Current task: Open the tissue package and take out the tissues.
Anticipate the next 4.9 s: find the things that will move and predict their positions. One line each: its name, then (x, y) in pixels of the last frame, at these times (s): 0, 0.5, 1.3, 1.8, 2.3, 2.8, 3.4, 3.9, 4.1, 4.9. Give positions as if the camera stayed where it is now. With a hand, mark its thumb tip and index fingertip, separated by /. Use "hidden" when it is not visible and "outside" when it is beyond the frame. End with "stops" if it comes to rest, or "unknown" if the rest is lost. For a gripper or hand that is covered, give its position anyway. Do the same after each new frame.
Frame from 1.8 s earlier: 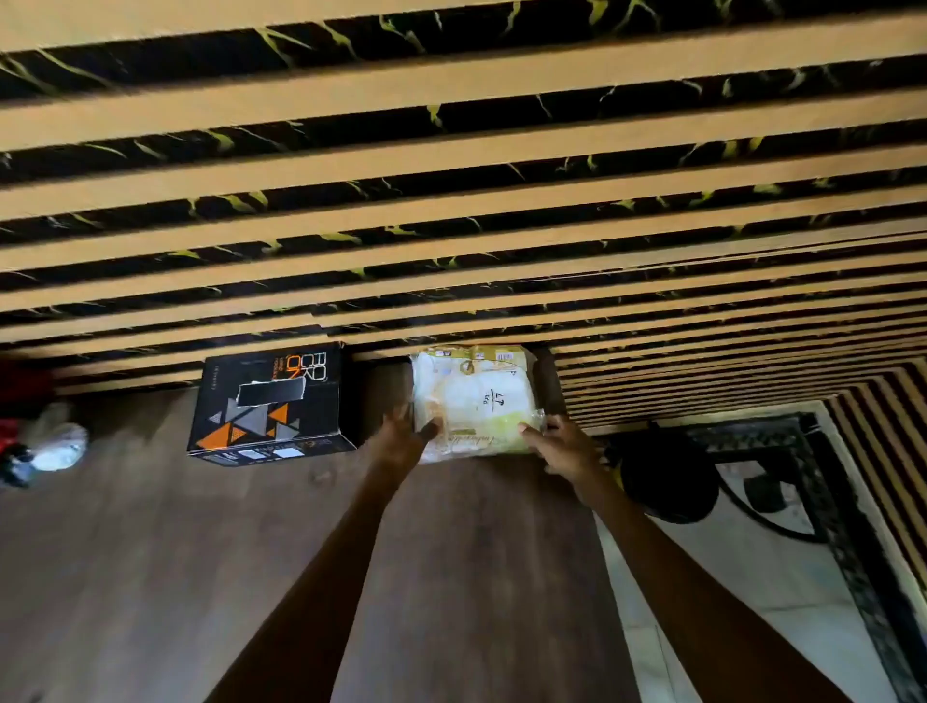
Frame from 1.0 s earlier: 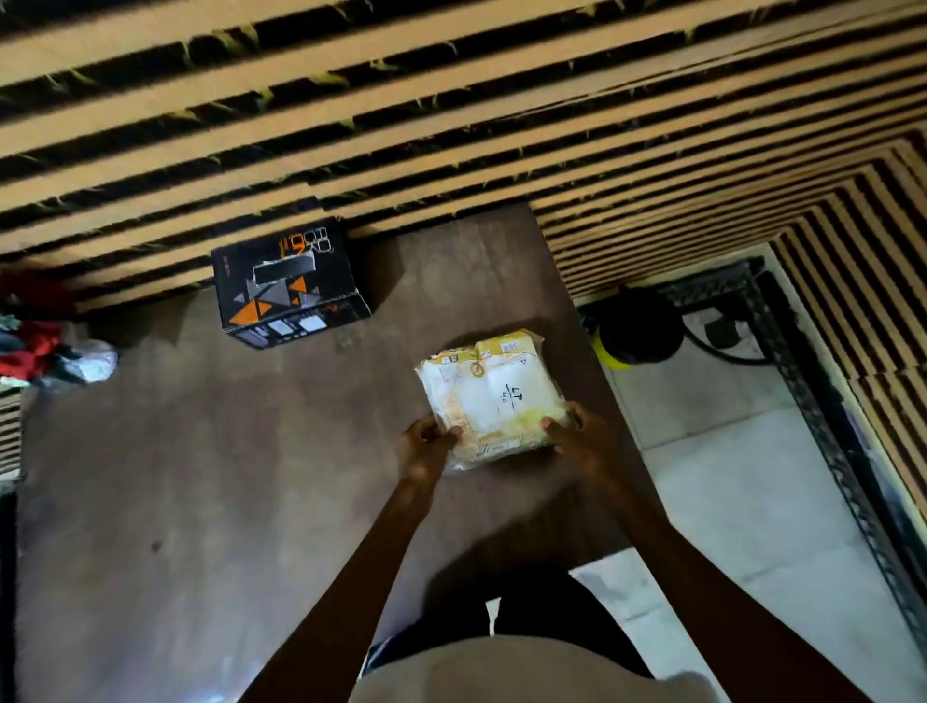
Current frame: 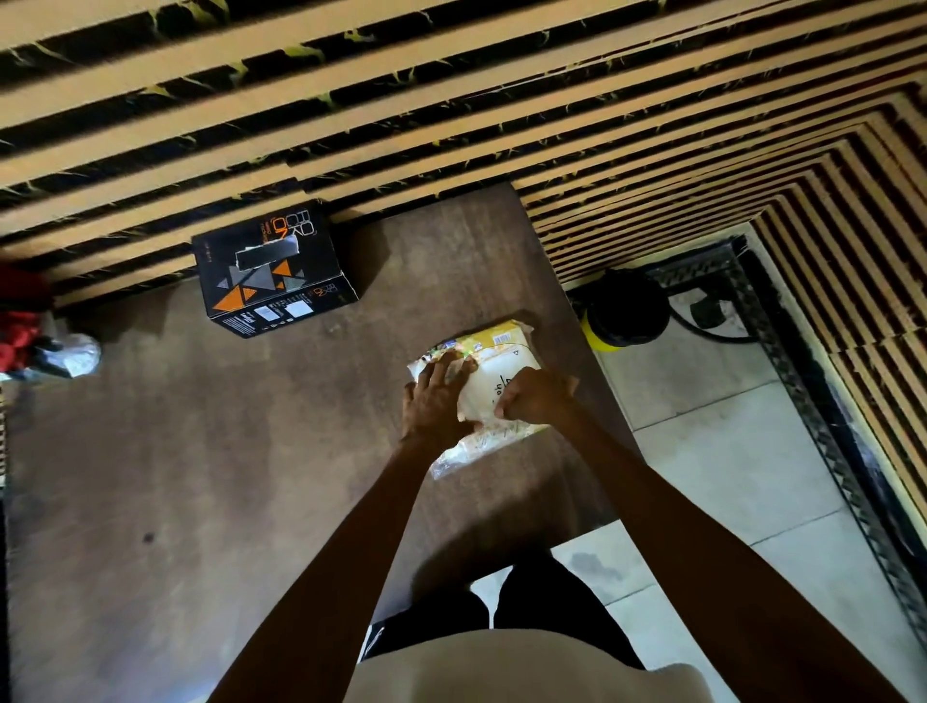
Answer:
clear and yellow plastic tissue package: (481, 388) (485, 390) (495, 394) (506, 383) (499, 386) (499, 369) (498, 392) (458, 383) (463, 364) (497, 340)
stack of white tissues with orange border: (482, 391) (488, 390) (495, 392) (506, 385) (501, 386) (501, 369) (491, 393) (535, 388) (600, 358) (526, 448)
left hand: (479, 427)/(467, 361) (484, 422)/(465, 360) (504, 429)/(498, 436) (524, 430)/(528, 435) (514, 417)/(520, 419) (517, 396)/(519, 396) (434, 384)/(436, 395) (410, 376)/(401, 388) (405, 386)/(391, 392) (435, 380)/(422, 382)
right hand: (492, 415)/(506, 404) (516, 432)/(522, 423) (571, 499)/(571, 485) (550, 449)/(549, 431) (527, 420)/(527, 408) (539, 404)/(536, 393) (518, 394)/(514, 394) (561, 388)/(570, 362) (620, 368)/(635, 342) (557, 444)/(547, 424)

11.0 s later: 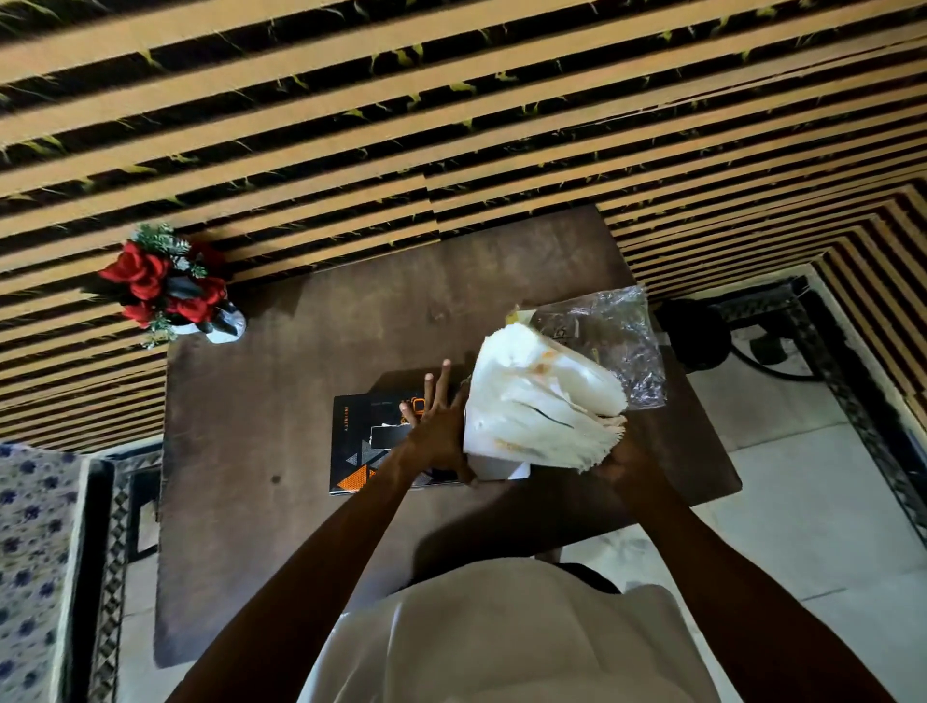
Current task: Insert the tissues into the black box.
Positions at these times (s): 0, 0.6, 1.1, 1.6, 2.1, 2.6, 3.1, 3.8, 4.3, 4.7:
stack of white tissues with orange border: (542, 401) (521, 430) (520, 426) (521, 432) (519, 423) (517, 437) (505, 433) (502, 439) (487, 438) (490, 439)
left hand: (476, 485)/(469, 377) (482, 469)/(469, 383) (474, 411)/(470, 385) (492, 447)/(473, 391) (474, 431)/(482, 424) (474, 437)/(472, 393) (476, 468)/(471, 447) (478, 464)/(469, 458) (456, 492)/(446, 385) (453, 493)/(442, 386)
right hand: (610, 430)/(564, 415) (556, 416)/(544, 412) (540, 426)/(541, 397) (543, 434)/(544, 404) (553, 415)/(536, 402) (540, 429)/(538, 413) (513, 438)/(516, 420) (502, 464)/(516, 421) (484, 448)/(494, 423) (491, 453)/(491, 436)

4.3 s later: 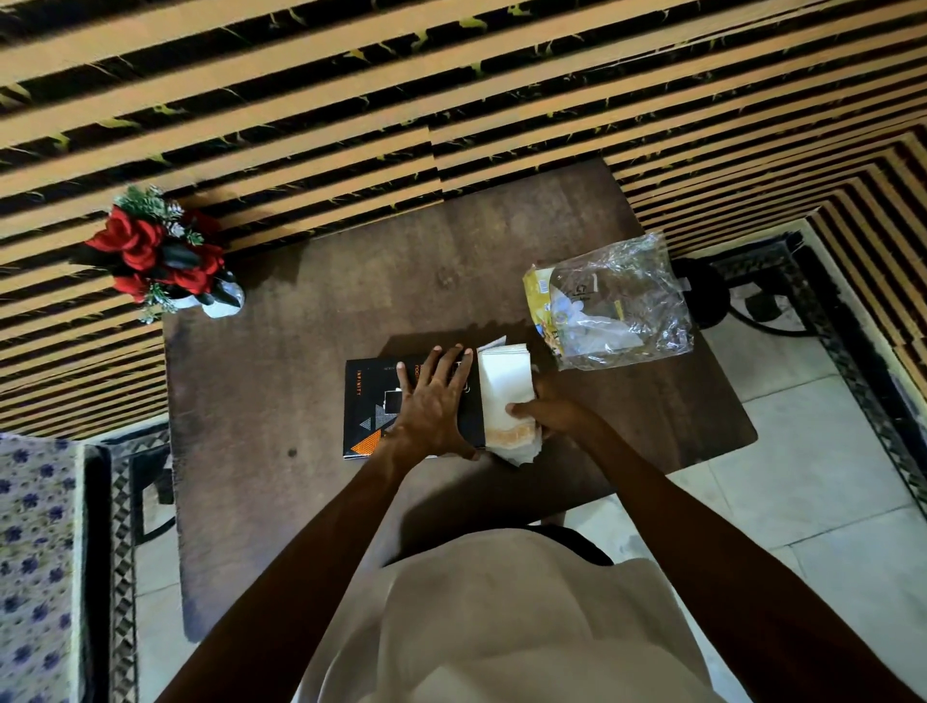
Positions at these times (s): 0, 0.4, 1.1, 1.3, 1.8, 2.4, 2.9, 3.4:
left hand: (482, 456)/(466, 349) (479, 457)/(461, 350) (474, 452)/(460, 350) (428, 411)/(422, 382) (430, 430)/(407, 409) (444, 414)/(414, 397) (446, 421)/(405, 426) (446, 419)/(407, 432)
right hand: (506, 412)/(513, 387) (514, 416)/(511, 399) (469, 420)/(462, 389) (470, 422)/(468, 390) (450, 433)/(468, 380) (455, 440)/(471, 393) (457, 401)/(468, 394) (464, 402)/(471, 398)

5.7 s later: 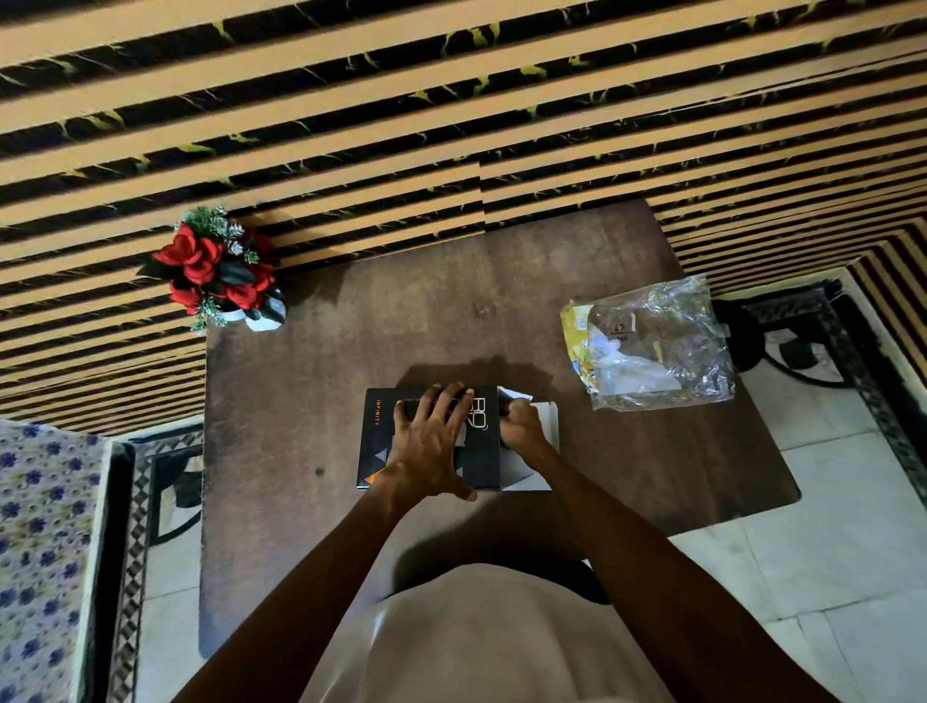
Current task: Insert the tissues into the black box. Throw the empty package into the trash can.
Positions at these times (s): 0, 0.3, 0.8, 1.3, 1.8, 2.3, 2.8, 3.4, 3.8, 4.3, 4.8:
clear and yellow plastic tissue package: (649, 345) (649, 345) (649, 345) (649, 345) (649, 345) (649, 345) (649, 345) (652, 339) (655, 353) (830, 339) (878, 321)
black box with orange and grey triangles: (430, 438) (433, 434) (433, 437) (435, 434) (432, 426) (438, 362) (424, 254) (419, 258) (419, 258) (419, 258) hidden
left hand: (477, 492)/(465, 387) (484, 489)/(467, 382) (516, 478)/(503, 380) (499, 437)/(491, 379) (396, 413)/(392, 408) (398, 352)/(392, 352) (381, 255)/(379, 239) (502, 300)/(509, 286) (627, 378)/(613, 351) (922, 367)/(889, 308) outside/(926, 298)
right hand: (488, 414)/(488, 415) (500, 427)/(496, 431) (552, 445)/(557, 443) (510, 433)/(511, 413) (486, 392)/(498, 377) (461, 350)/(472, 335) (459, 248)/(477, 232) (569, 308)/(565, 303) (664, 369)/(684, 353) (892, 338)/(869, 323) outside

